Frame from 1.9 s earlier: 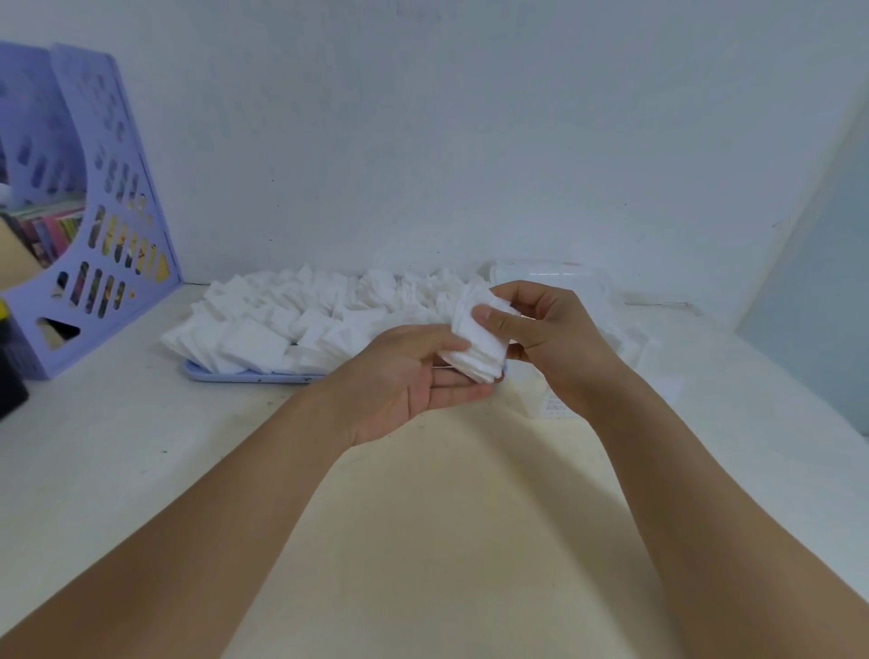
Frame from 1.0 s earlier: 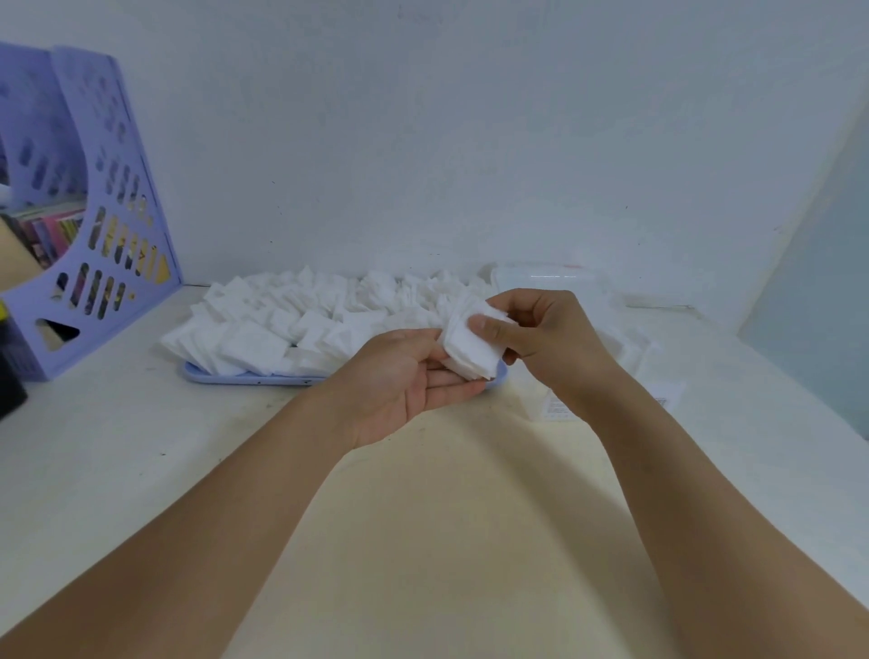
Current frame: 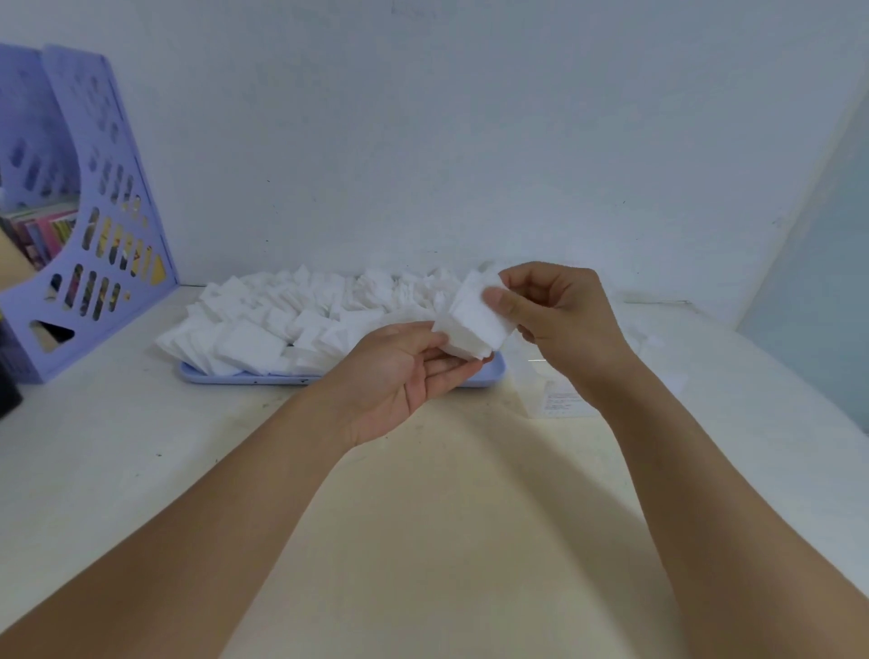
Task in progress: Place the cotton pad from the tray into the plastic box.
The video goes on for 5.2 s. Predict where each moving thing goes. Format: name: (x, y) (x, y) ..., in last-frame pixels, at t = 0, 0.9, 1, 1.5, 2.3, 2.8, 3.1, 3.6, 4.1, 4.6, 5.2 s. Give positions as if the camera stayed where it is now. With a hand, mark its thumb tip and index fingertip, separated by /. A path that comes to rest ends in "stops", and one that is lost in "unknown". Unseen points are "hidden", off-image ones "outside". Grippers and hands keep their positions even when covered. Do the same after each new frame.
stack of white cotton pads: (474, 318) (461, 345) (458, 343) (464, 348) (458, 328) (599, 336) hidden hidden hidden hidden hidden
left hand: (449, 341)/(472, 333) (439, 317)/(461, 329) (434, 319)/(454, 328) (436, 319)/(455, 332) (460, 315)/(465, 324) (508, 384)/(517, 326) (529, 414)/(554, 362) (530, 416)/(553, 363) (421, 322)/(420, 301) (281, 340)/(309, 327) (297, 329)/(328, 314)
right hand: (494, 294)/(491, 298) (468, 331)/(480, 299) (468, 327)/(482, 299) (470, 335)/(471, 304) (469, 275)/(458, 266) (583, 328)/(613, 336) (570, 355)/(601, 340) (565, 357)/(631, 313) (467, 318)/(471, 336) (298, 370)/(363, 364) (308, 325)/(355, 352)

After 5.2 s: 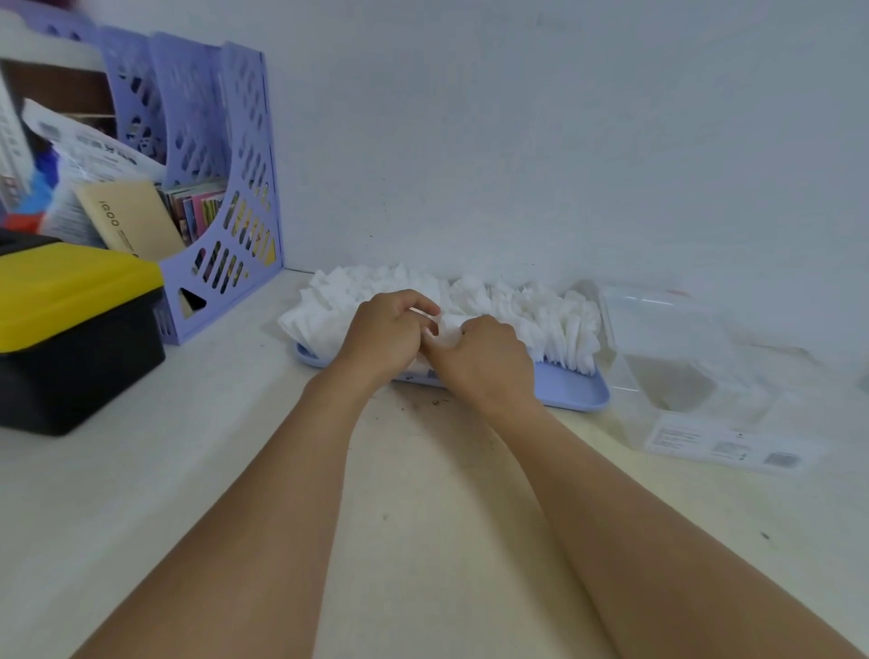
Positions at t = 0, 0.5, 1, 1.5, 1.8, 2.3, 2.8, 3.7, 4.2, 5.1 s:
stack of white cotton pads: (441, 336) (441, 346) (485, 306) (582, 345) (601, 337) (576, 350) (574, 356) (577, 355) (576, 353) (594, 362)
left hand: (410, 326)/(441, 316) (432, 338)/(450, 305) (424, 305)/(425, 273) (565, 324)/(598, 339) (561, 342)/(583, 345) (563, 323)/(586, 334) (552, 323)/(580, 333) (554, 324)/(588, 334) (580, 340)/(582, 332) (606, 321)/(630, 347)
right hand: (422, 325)/(461, 357) (436, 325)/(472, 355) (493, 294)/(490, 289) (596, 338)/(592, 322) (652, 308)/(642, 303) (586, 353)/(590, 334) (575, 359)/(592, 330) (590, 338)/(594, 341) (589, 337)/(591, 315) (548, 405)/(567, 308)

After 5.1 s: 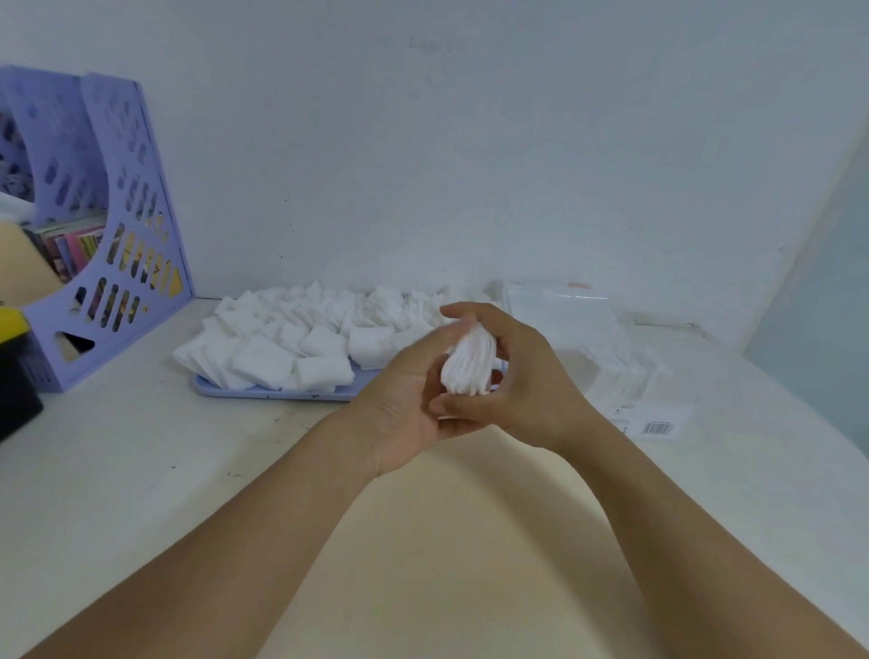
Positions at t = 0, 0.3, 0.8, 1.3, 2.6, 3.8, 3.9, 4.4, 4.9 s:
stack of white cotton pads: (468, 361) (458, 359) (454, 365) (456, 370) (468, 385) (470, 385) (470, 384) (468, 372) (471, 368)
left hand: (473, 322)/(505, 343) (477, 337)/(493, 340) (477, 340)/(496, 352) (460, 316)/(497, 346) (463, 319)/(505, 357) (471, 328)/(508, 358) (471, 327)/(509, 356) (463, 323)/(503, 356) (454, 318)/(491, 325)
right hand: (433, 407)/(444, 313) (441, 412)/(447, 298) (447, 418)/(441, 309) (473, 363)/(467, 335) (483, 368)/(463, 342) (480, 349)/(476, 342) (483, 346)/(479, 340) (497, 346)/(501, 339) (492, 345)/(494, 347)

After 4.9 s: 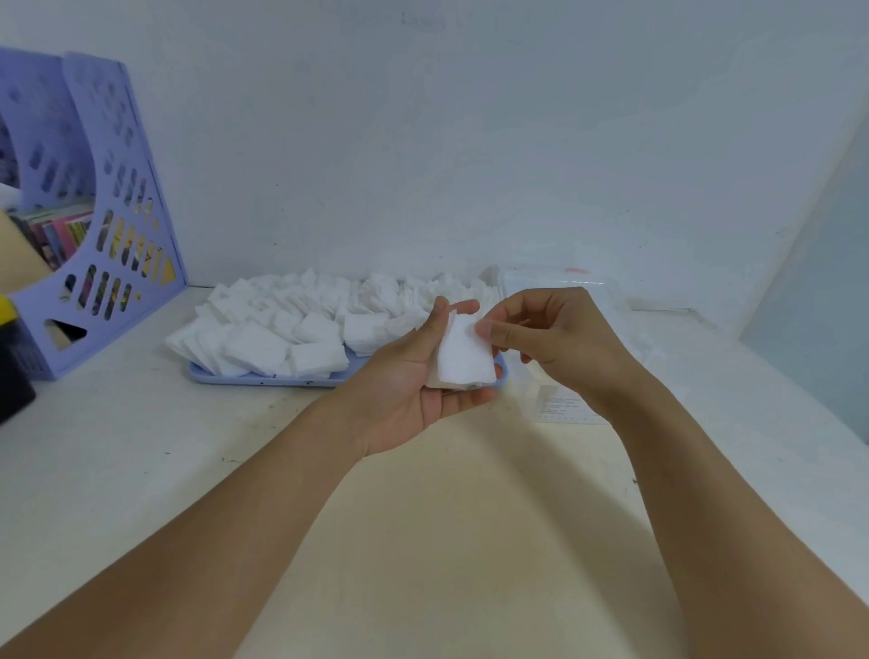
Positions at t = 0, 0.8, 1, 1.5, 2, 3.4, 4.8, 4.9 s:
stack of white cotton pads: (464, 352) (460, 351) (458, 351) (458, 350) (408, 355) (452, 362) hidden hidden
single white cotton pad: hidden hidden hidden (456, 513) (456, 513) (466, 349) hidden hidden
left hand: (446, 301)/(484, 309) (467, 319)/(486, 310) (478, 330)/(484, 311) (478, 335)/(499, 336) (415, 350)/(432, 337) (459, 356)/(467, 339) (518, 410)/(541, 362) (519, 411)/(543, 360)
right hand: (485, 328)/(488, 331) (484, 325)/(483, 337) (479, 330)/(481, 342) (431, 392)/(434, 293) (446, 472)/(444, 434) (475, 302)/(475, 282) (574, 357)/(587, 343) (581, 357)/(586, 342)

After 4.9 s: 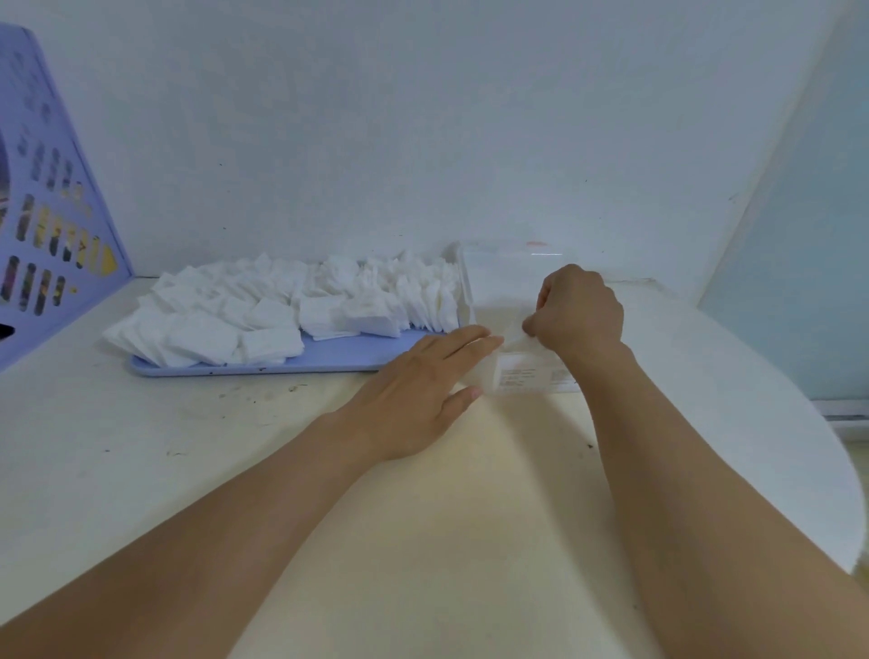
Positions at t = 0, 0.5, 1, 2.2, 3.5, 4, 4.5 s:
stack of white cotton pads: hidden hidden hidden (264, 304) (190, 337) (337, 285) (413, 288)
left hand: (477, 384)/(498, 332) (480, 392)/(497, 329) (336, 285)/(336, 267) (146, 322)/(128, 289) (170, 358)/(176, 324) (353, 288)/(363, 287) (431, 311)/(414, 264)
right hand: (540, 328)/(544, 313) (500, 319)/(512, 343) (413, 296)/(401, 309) (261, 301)/(272, 285) (198, 333)/(209, 324) (332, 272)/(327, 287) (419, 297)/(443, 312)

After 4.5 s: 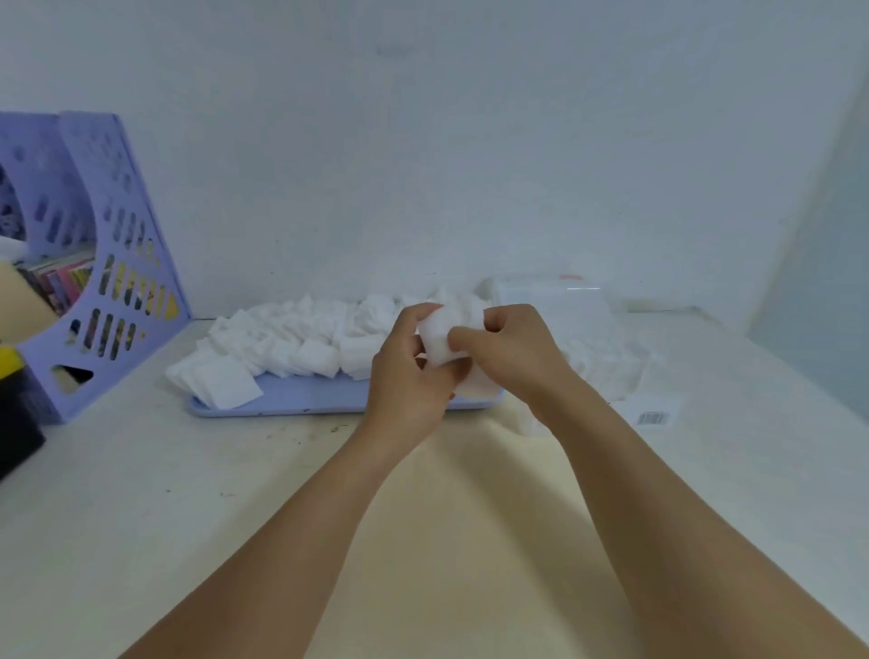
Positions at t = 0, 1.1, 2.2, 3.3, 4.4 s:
stack of white cotton pads: (449, 333) (461, 356) (446, 336) (449, 333) (475, 353)
left hand: (467, 355)/(451, 310) (432, 325)/(443, 325) (399, 301)/(429, 317) (408, 312)/(435, 312) (475, 354)/(459, 314)
right hand: (456, 342)/(480, 356) (478, 350)/(472, 353) (463, 337)/(459, 340) (460, 330)/(457, 339) (474, 352)/(482, 352)

